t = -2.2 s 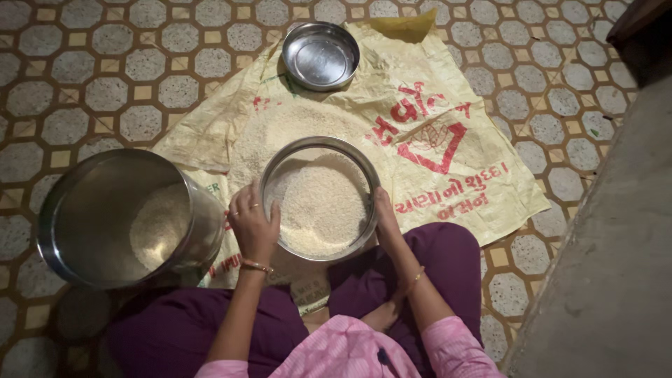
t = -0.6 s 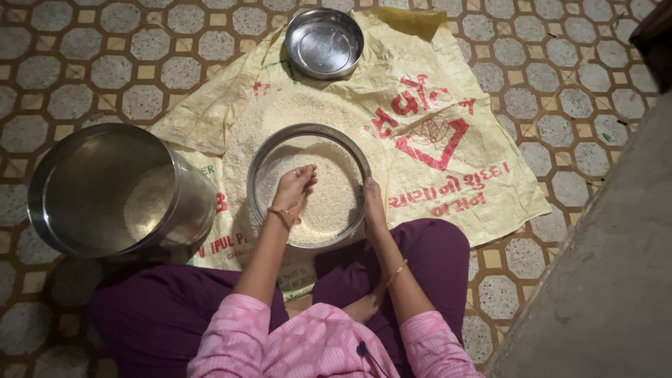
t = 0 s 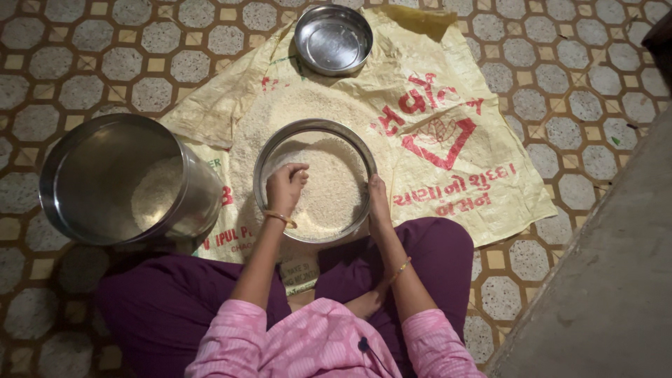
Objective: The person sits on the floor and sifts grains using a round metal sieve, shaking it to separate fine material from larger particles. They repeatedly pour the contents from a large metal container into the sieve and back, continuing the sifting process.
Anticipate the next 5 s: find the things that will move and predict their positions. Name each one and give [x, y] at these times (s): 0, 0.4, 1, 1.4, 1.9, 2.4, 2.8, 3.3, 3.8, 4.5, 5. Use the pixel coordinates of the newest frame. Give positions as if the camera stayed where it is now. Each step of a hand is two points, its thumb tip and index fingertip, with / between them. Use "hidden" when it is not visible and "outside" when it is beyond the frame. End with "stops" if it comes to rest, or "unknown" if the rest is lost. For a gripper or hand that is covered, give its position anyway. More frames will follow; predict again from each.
left hand: [302, 173]/[306, 167] [312, 175]/[309, 170] [312, 176]/[309, 175] [304, 169]/[300, 171] [299, 187]/[300, 183] [330, 197]/[337, 190] [285, 172]/[284, 160] [312, 206]/[313, 210] [327, 202]/[291, 181] [347, 205]/[332, 176] [331, 182]/[310, 157]

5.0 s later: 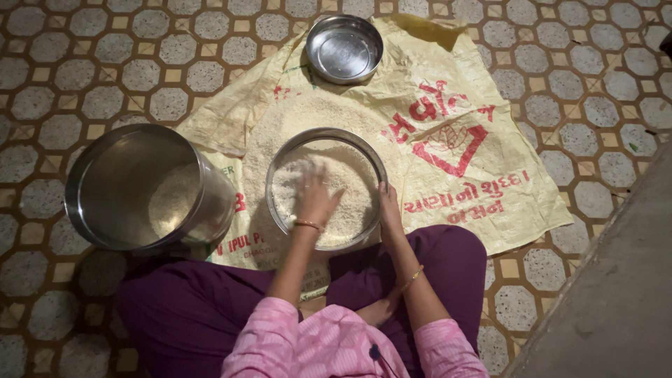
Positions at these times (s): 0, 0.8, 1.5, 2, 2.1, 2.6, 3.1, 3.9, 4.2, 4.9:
left hand: [345, 189]/[324, 164] [375, 204]/[375, 183] [322, 188]/[328, 182] [320, 181]/[313, 169] [322, 184]/[314, 167] [337, 223]/[342, 221] [359, 233]/[363, 225] [347, 193]/[351, 169] [302, 187]/[306, 169] [287, 192]/[282, 174]

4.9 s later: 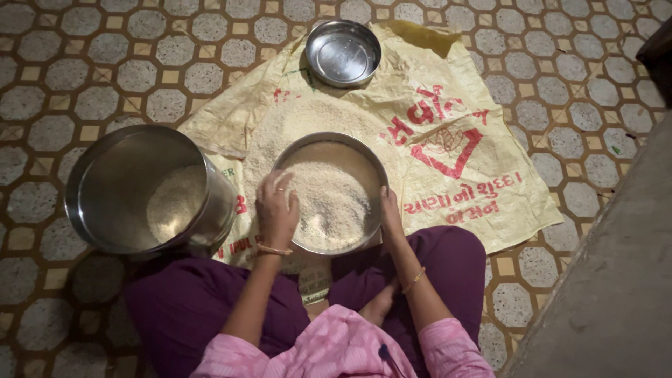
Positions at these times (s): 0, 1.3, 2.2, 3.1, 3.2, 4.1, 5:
round metal sieve: [329, 193] [312, 183] [313, 176] [302, 174] [318, 177] [329, 185] [330, 185]
left hand: [294, 194]/[289, 177] [268, 196]/[272, 191] [274, 189]/[261, 180] [263, 183]/[265, 176] [283, 196]/[269, 179] [285, 206]/[276, 183] [310, 202]/[309, 199]
right hand: [386, 189]/[380, 186] [413, 198]/[380, 185] [416, 190]/[381, 183] [404, 189]/[374, 181] [411, 184]/[379, 181] [381, 189]/[383, 186] [381, 187]/[382, 185]

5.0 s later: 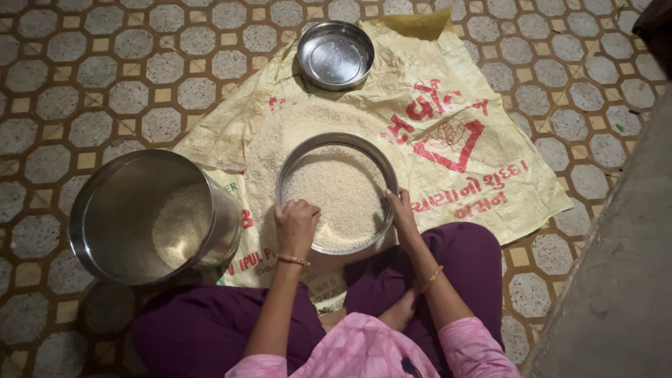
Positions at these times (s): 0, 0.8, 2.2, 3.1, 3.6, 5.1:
left hand: [319, 215]/[317, 211] [309, 207]/[312, 209] [308, 180]/[304, 171] [318, 192]/[317, 180] [335, 221]/[314, 199] [372, 187]/[355, 164]

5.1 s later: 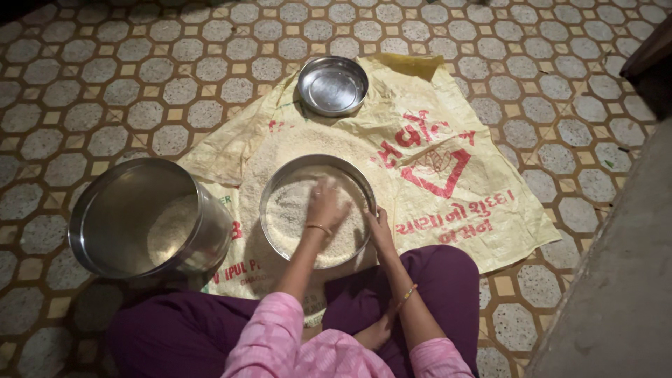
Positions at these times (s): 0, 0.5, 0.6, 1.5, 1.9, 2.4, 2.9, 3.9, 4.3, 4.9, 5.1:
round metal sieve: [318, 210] [319, 214] [319, 214] [319, 212] [319, 213] [319, 214] [319, 213] [318, 214] [318, 213] [339, 187] [342, 207]
left hand: [350, 207]/[336, 184] [338, 239]/[340, 234] [327, 233]/[331, 229] [344, 250]/[338, 260] [319, 218]/[320, 217] [334, 220]/[331, 224] [350, 232]/[337, 215] [342, 251]/[333, 245] [371, 216]/[364, 207] [250, 231]/[244, 216] [252, 226]/[250, 211]
right hand: [368, 213]/[370, 208] [367, 214]/[372, 208] [367, 214]/[372, 208] [367, 214]/[372, 208] [366, 213]/[372, 208] [366, 214]/[372, 208] [367, 214]/[374, 207] [366, 215]/[370, 209] [379, 212]/[370, 215] [390, 206]/[385, 204] [396, 212]/[389, 210]

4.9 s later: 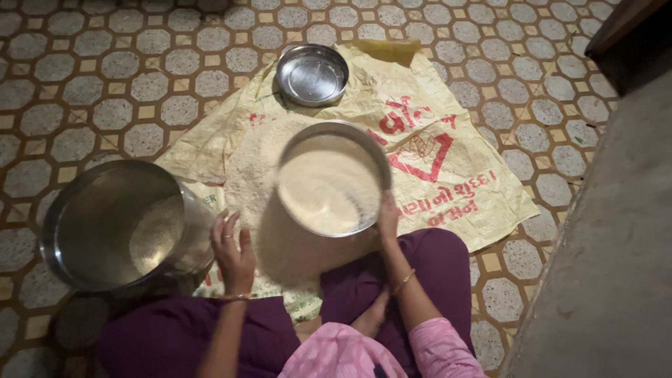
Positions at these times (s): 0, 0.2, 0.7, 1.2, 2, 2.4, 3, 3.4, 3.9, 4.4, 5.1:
round metal sieve: [334, 178] [338, 198] [312, 204] [334, 187] [336, 183] [336, 192] [315, 211] [318, 213] [317, 213] [314, 204] [122, 120]
left hand: [252, 226]/[244, 212] [253, 221]/[249, 207] [246, 218]/[254, 210] [248, 220]/[257, 209] [237, 223]/[252, 213] [230, 226]/[244, 214] [255, 221]/[252, 207] [317, 236]/[314, 226] [331, 203]/[315, 180] [290, 241]/[286, 238] [142, 209]/[142, 202]
right hand: [386, 194]/[380, 192] [392, 198]/[385, 198] [378, 198]/[369, 200] [384, 196]/[380, 193] [384, 197]/[377, 199] [384, 199]/[380, 199] [370, 201]/[366, 201] [372, 201]/[366, 201] [374, 200]/[371, 197] [375, 195]/[370, 191] [376, 194]/[358, 196]

